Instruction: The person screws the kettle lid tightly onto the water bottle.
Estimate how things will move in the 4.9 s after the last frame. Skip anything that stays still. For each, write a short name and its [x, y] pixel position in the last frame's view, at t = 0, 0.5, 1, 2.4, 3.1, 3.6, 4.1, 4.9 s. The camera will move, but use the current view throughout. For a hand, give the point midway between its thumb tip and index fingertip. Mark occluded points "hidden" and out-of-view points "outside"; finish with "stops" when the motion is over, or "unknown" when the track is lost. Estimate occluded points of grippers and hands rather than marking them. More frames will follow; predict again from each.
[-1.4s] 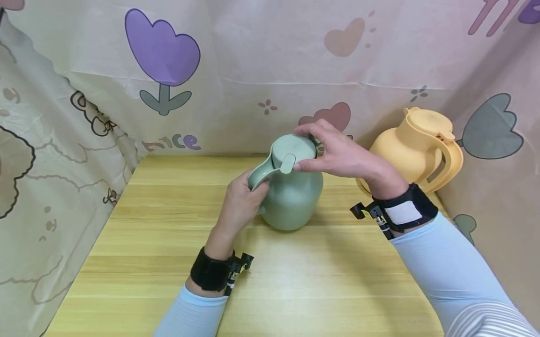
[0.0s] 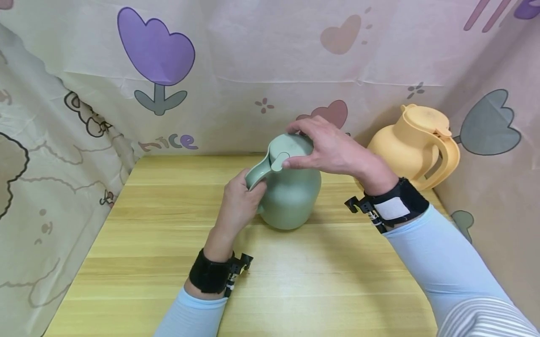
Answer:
green thermos kettle: [288, 192] [287, 193] [288, 193] [289, 194] [291, 193] [307, 183] [308, 181] [316, 176]
green kettle lid: [290, 150] [290, 150] [289, 151] [292, 151] [295, 151] [311, 146] [315, 146] [327, 136]
left hand: [267, 182] [267, 183] [266, 181] [266, 181] [266, 181] [299, 193] [318, 209] [299, 230]
right hand: [290, 149] [287, 150] [286, 151] [301, 151] [323, 168] [316, 187] [311, 188] [337, 172]

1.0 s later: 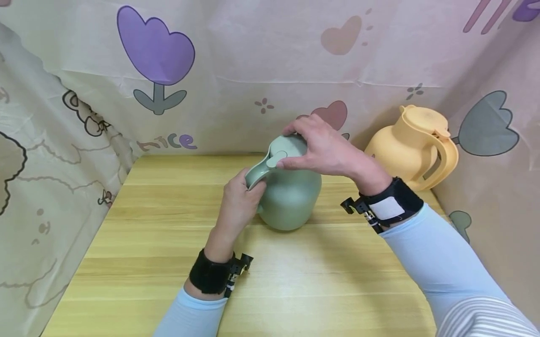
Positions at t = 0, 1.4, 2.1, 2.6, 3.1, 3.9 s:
green thermos kettle: [288, 193] [289, 194] [290, 193] [307, 183] [308, 181] [316, 176]
green kettle lid: [289, 151] [292, 151] [295, 151] [311, 146] [315, 146] [327, 136]
left hand: [266, 181] [265, 181] [266, 181] [299, 193] [318, 209] [299, 230]
right hand: [286, 151] [301, 151] [322, 168] [315, 187] [310, 189] [337, 172]

